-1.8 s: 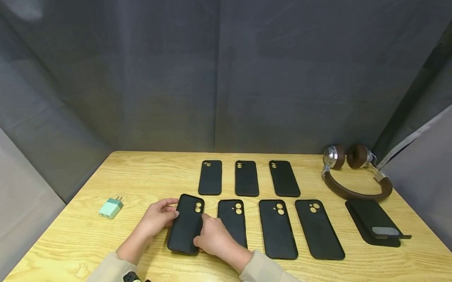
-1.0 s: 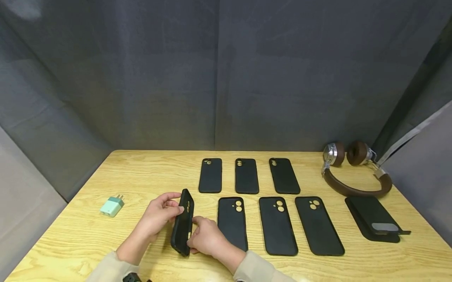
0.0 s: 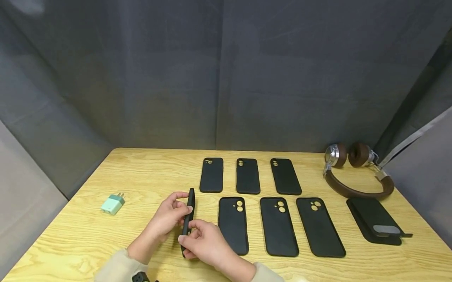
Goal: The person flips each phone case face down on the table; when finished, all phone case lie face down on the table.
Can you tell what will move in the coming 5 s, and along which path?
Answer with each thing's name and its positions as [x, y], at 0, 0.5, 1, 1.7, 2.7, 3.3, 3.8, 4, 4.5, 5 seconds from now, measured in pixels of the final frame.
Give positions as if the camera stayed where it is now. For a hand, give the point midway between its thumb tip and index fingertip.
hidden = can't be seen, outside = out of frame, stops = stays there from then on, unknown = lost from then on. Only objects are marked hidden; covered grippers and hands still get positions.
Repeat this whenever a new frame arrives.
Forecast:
black phone case: [189, 222] [191, 221] [191, 213] [188, 213] [188, 223] stops
left hand: [198, 199] [197, 199] [195, 204] [187, 202] [187, 212] [186, 214] [197, 201] [207, 202] [221, 207] [225, 211]
right hand: [189, 229] [195, 225] [195, 218] [206, 219] [206, 227] [205, 226] [220, 212] [230, 211] [246, 218] [249, 222]

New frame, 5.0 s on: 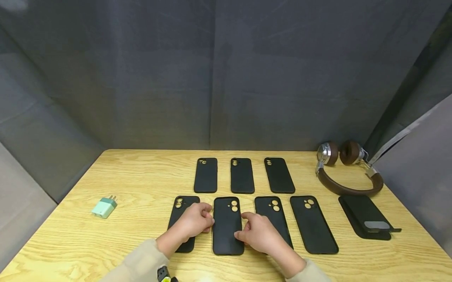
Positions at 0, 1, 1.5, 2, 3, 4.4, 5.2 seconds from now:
black phone case: [228, 226] [227, 225] [225, 222] [221, 220] [213, 223] [216, 224] [216, 218]
left hand: [220, 211] [222, 210] [220, 206] [218, 200] [219, 202] [224, 203] [217, 207]
right hand: [244, 222] [245, 222] [245, 220] [239, 220] [224, 230] [217, 235] [226, 227]

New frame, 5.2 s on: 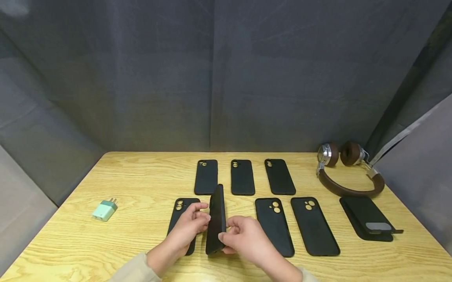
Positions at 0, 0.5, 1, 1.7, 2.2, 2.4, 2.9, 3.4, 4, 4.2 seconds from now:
black phone case: [216, 220] [220, 216] [222, 222] [223, 229] stops
left hand: [217, 209] [217, 211] [216, 216] [219, 223] [218, 224] [219, 225] [228, 214] [248, 213] [261, 213] [263, 214]
right hand: [226, 229] [235, 227] [242, 227] [241, 236] [239, 233] [240, 233] [250, 219] [270, 213] [290, 220] [290, 221]

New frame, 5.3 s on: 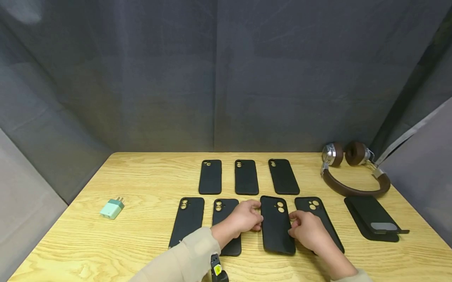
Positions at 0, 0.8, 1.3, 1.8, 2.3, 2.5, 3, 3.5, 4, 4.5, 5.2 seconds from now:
black phone case: [278, 225] [271, 216] [267, 220] [267, 223] [267, 223] [267, 223] [268, 223] [270, 222] [274, 213] [273, 210] [273, 220]
left hand: [268, 209] [269, 195] [269, 197] [268, 199] [268, 200] [269, 200] [270, 199] [269, 199] [270, 211] [266, 208] [267, 218]
right hand: [295, 222] [283, 218] [276, 224] [271, 222] [274, 222] [280, 218] [273, 220] [277, 219] [284, 212] [291, 212] [291, 222]

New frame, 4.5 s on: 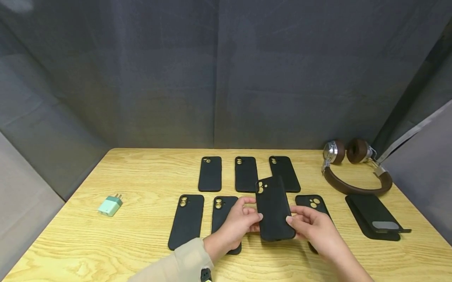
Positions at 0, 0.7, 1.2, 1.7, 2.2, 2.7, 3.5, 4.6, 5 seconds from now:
black phone case: [274, 208] [274, 218] stops
left hand: [266, 206] [268, 216] [267, 219] [267, 220] [267, 218] [285, 210] [306, 210] [307, 204] [311, 198]
right hand: [292, 210] [292, 220] [290, 222] [287, 226] [288, 225] [313, 210] [331, 217] [334, 219] [330, 219]

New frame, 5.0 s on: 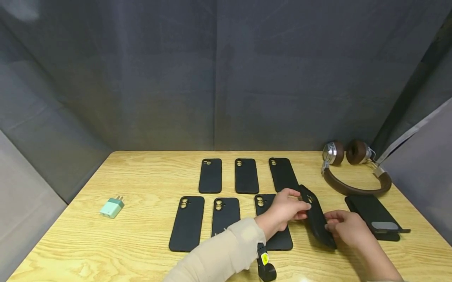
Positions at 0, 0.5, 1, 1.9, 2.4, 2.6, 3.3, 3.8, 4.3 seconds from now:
black phone case: [317, 217] [311, 218] [308, 222] [311, 221] [311, 220] [313, 215] [318, 207] [316, 212] [316, 218]
left hand: [310, 199] [308, 199] [307, 201] [312, 200] [312, 200] [308, 196] [309, 206] [306, 209] [306, 215]
right hand: [330, 219] [320, 220] [315, 223] [319, 216] [317, 219] [322, 215] [335, 207] [338, 216] [336, 221]

